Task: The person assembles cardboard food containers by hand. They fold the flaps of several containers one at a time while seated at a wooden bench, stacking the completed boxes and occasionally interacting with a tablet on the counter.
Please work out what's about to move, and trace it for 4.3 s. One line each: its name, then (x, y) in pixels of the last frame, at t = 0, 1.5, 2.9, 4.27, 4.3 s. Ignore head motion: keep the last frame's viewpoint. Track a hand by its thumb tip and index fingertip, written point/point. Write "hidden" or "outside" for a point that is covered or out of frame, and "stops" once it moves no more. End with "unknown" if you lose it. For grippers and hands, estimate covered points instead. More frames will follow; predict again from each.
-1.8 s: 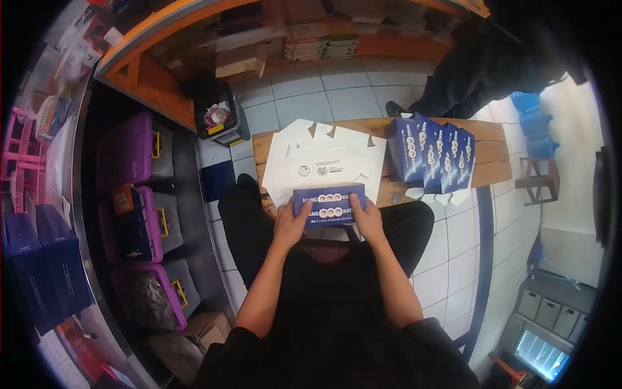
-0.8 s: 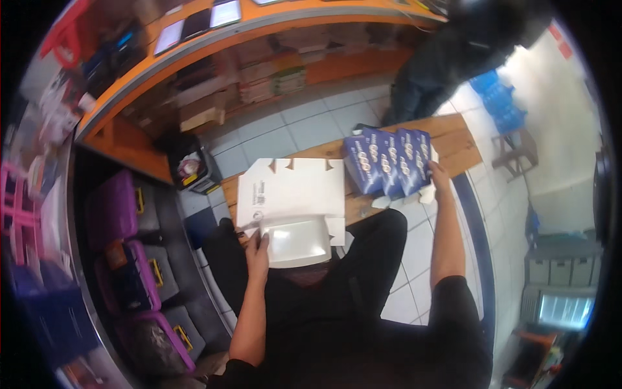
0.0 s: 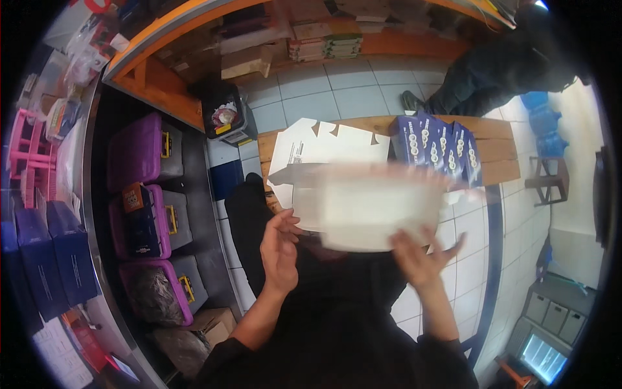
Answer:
stack of nested blue cardboard food boxes: (306, 202) (330, 222) (306, 192) (328, 200) (326, 200)
blue cardboard food box: (377, 206) (327, 213) (297, 188) hidden hidden
blue cardboard food box: (471, 158) (471, 158) (385, 165) (325, 195) (323, 195)
left hand: (291, 228)/(292, 215) (290, 203)/(294, 197) (295, 199)/(288, 185) (288, 187)/(289, 183) (287, 188)/(288, 184)
right hand: (404, 242)/(400, 235) (365, 192)/(363, 188) (419, 203)/(416, 202) (363, 174)/(362, 175) (364, 172)/(364, 174)

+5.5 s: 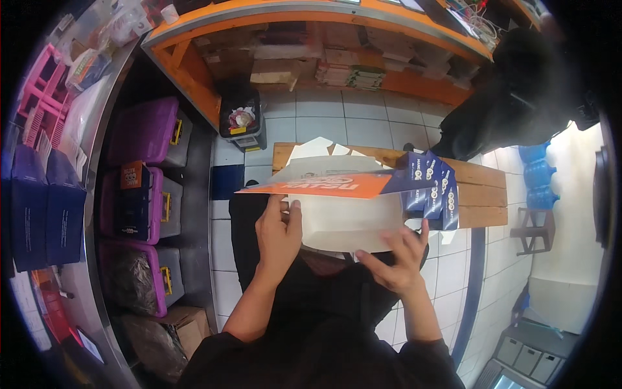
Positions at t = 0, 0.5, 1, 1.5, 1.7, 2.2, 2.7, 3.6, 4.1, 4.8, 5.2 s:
blue cardboard food box: (350, 214) (327, 205) (329, 210) (325, 210) (325, 210) (327, 207) hidden hidden hidden hidden hidden
blue cardboard food box: (450, 197) (450, 197) (450, 197) (450, 197) (451, 199) (502, 191) (335, 192) (328, 210) (329, 212) (328, 214) (329, 208)
left hand: (298, 204)/(287, 190) (289, 201)/(289, 196) (283, 198)/(288, 193) (284, 198)/(287, 195) (282, 198)/(286, 196) (281, 205)/(278, 200) (289, 202)/(277, 184) (283, 203)/(285, 193) (282, 206)/(287, 194) (284, 204)/(288, 195) (285, 196)/(287, 196)
right hand: (368, 255)/(370, 246) (373, 195)/(366, 192) (366, 202)/(364, 191) (378, 198)/(379, 197) (446, 206)/(455, 206) (473, 226)/(476, 225) (386, 229)/(404, 198) (371, 197)/(367, 185) (368, 202)/(368, 185) (370, 194)/(365, 191) (364, 187)/(366, 183)

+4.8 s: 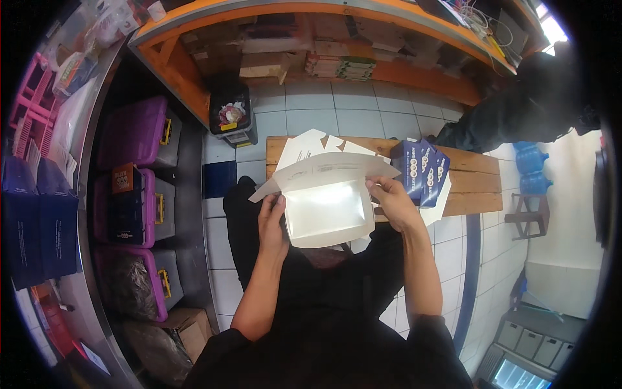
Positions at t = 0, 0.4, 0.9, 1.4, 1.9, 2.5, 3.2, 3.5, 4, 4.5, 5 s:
stack of nested blue cardboard food boxes: (328, 212) (327, 207) (327, 210) (325, 210) (328, 210) (333, 210) (321, 199) (326, 199) (328, 205) (318, 195) (317, 195)
blue cardboard food box: (328, 207) (327, 201) (328, 204) (325, 178) (325, 178) (329, 180) (321, 163) (326, 161) (332, 170) (328, 158) (328, 155)
left hand: (282, 199)/(285, 190) (281, 191)/(284, 190) (281, 193)/(285, 192) (272, 194)/(281, 184) (290, 178)/(295, 180) (289, 188)/(287, 189) (279, 200)/(299, 194) (291, 208)/(302, 198) (300, 206)/(302, 200) (275, 205)/(290, 202) (264, 211)/(285, 201)
right hand: (368, 184)/(362, 182) (361, 178)/(363, 174) (368, 179)/(361, 180) (372, 195)/(365, 178) (348, 188)/(360, 184) (381, 206)/(372, 202) (334, 243)/(368, 207) (361, 228)/(371, 208) (360, 217)/(358, 218) (369, 220)/(354, 222) (352, 239)/(358, 221)

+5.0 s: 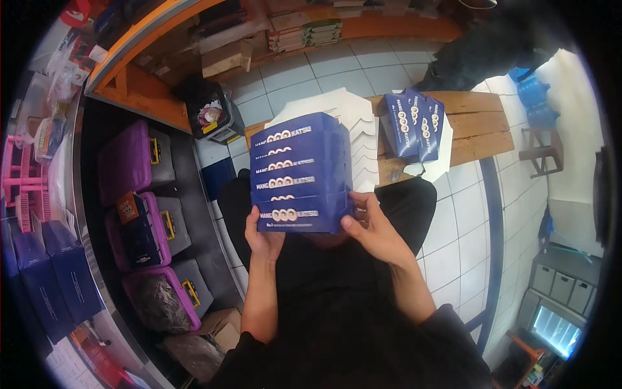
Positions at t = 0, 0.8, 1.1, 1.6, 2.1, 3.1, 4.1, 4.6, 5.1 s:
stack of nested blue cardboard food boxes: (299, 177) (346, 174) (349, 172) (330, 176) (326, 174) (334, 167) (327, 174) (308, 171) (290, 176)
blue cardboard food box: (296, 133) (356, 126) (355, 126) (327, 142) (324, 142) (335, 136) (328, 142) (308, 167) (286, 169)
blue cardboard food box: (434, 123) (434, 123) (434, 123) (434, 123) (434, 123) (443, 121) (460, 123) (409, 166) (351, 174)
left hand: (252, 206)/(272, 189) (327, 233)/(270, 189) (328, 218)/(286, 185) (293, 184)/(289, 179) (295, 160)/(290, 165) (304, 133)/(297, 149) (309, 163)/(309, 142) (301, 209)/(302, 206) (287, 193)/(277, 174)
right hand: (342, 218)/(350, 194) (390, 207)/(364, 190) (394, 200)/(368, 184) (352, 172)/(363, 160) (347, 157)/(362, 160) (443, 128)/(451, 129) (438, 155)/(436, 155) (395, 206)/(388, 197) (369, 220)/(353, 212)

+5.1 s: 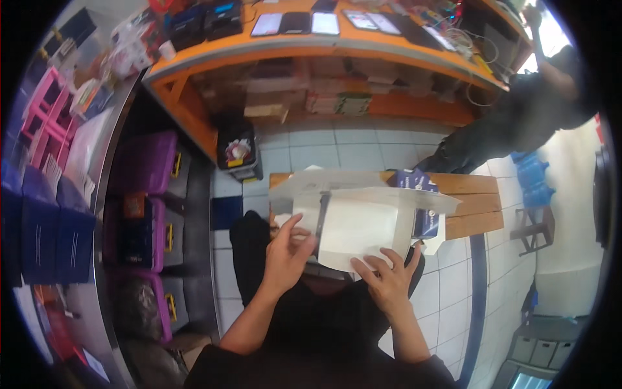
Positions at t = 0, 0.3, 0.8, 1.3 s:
stack of nested blue cardboard food boxes: (309, 222) (327, 235) stops
blue cardboard food box: (364, 227) (341, 234) (330, 226) (328, 230)
left hand: (305, 235)/(297, 218) (298, 227)/(292, 212) (293, 220)/(287, 214) (288, 221)/(285, 212)
right hand: (367, 270)/(355, 261) (355, 271)/(342, 264) (400, 216)/(383, 201) (368, 216)/(368, 207)

